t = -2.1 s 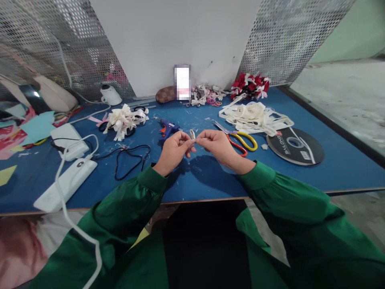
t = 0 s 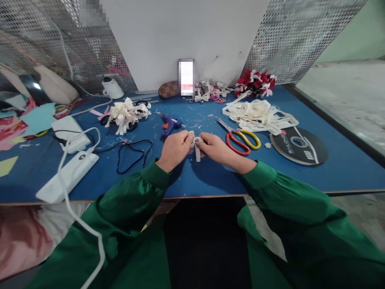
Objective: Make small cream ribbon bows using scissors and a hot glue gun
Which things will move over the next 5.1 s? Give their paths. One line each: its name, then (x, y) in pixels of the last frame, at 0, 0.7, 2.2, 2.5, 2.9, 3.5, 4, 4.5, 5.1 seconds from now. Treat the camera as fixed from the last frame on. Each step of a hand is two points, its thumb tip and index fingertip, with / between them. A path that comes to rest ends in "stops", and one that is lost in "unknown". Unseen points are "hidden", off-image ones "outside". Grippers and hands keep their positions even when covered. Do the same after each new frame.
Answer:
left hand: (194, 135)/(189, 146) (192, 132)/(187, 145) (198, 140)/(189, 146) (194, 139)/(189, 143) (194, 137)/(188, 143) (193, 137)/(187, 142) (196, 148)/(189, 151) (195, 151)/(188, 151) (198, 151)/(190, 150)

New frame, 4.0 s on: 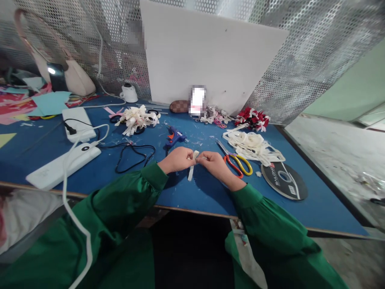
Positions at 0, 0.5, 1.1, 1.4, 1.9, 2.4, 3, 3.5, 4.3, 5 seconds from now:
cream ribbon bow: (194, 160) (194, 160) (194, 158) (195, 153) (197, 157) (196, 161) (204, 154) (205, 153) (206, 158) (204, 159)
left hand: (197, 162)/(190, 163) (194, 165)/(189, 164) (199, 166)/(192, 163) (198, 148)/(191, 155) (201, 155)/(191, 160) (199, 159)/(196, 158) (197, 154)/(202, 148) (197, 153)/(204, 146) (202, 155)/(207, 149) (202, 151)/(203, 146)
right hand: (197, 159)/(199, 164) (199, 159)/(204, 164) (198, 157)/(201, 161) (195, 155)/(197, 162) (193, 163)/(200, 167) (199, 154)/(202, 157) (199, 153)/(203, 156) (200, 153)/(203, 157) (199, 160)/(205, 166) (202, 156)/(202, 158)

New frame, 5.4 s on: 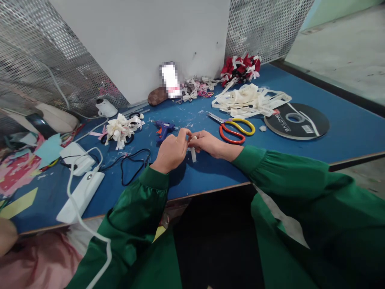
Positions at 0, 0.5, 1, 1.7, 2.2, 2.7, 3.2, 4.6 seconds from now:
cream ribbon bow: (192, 143) (190, 140) (187, 134) (186, 138) (189, 140) (191, 144) (195, 145) (189, 139)
left hand: (186, 141)/(190, 136) (184, 137)/(188, 128) (176, 130)/(173, 121) (185, 131)/(185, 139) (187, 140)/(186, 144) (188, 149)/(189, 150) (190, 145)/(183, 150) (188, 135)/(187, 141)
right hand: (187, 145)/(192, 147) (188, 138)/(191, 145) (188, 133)/(193, 137) (185, 138)/(191, 141) (190, 140)/(190, 143) (189, 143)/(195, 148) (187, 142)/(198, 145) (188, 133)/(195, 140)

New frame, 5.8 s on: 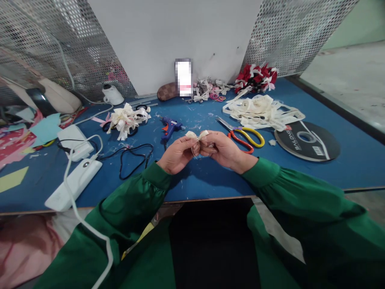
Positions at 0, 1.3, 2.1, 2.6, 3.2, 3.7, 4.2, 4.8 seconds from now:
left hand: (201, 139)/(194, 149) (194, 132)/(192, 141) (200, 136)/(195, 143) (192, 135)/(191, 138) (195, 141)/(196, 144) (193, 141)/(194, 144) stops
right hand: (201, 143)/(209, 145) (200, 134)/(200, 133) (194, 143)/(204, 147) (198, 137)/(200, 139) (195, 140)/(198, 141) stops

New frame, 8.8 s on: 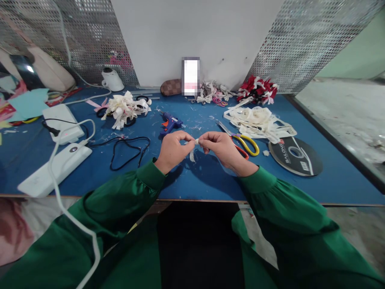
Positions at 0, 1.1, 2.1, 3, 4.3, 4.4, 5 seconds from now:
left hand: (191, 141)/(194, 145) (193, 129)/(193, 141) (205, 155)/(197, 154) (204, 149)/(199, 151) (208, 145)/(200, 147) (207, 143)/(200, 147) (200, 138)/(198, 138)
right hand: (197, 141)/(200, 144) (206, 138)/(207, 140) (207, 141)/(206, 144) (202, 140)/(205, 147) (199, 136)/(203, 143) (198, 136)/(200, 142) (206, 134)/(206, 135)

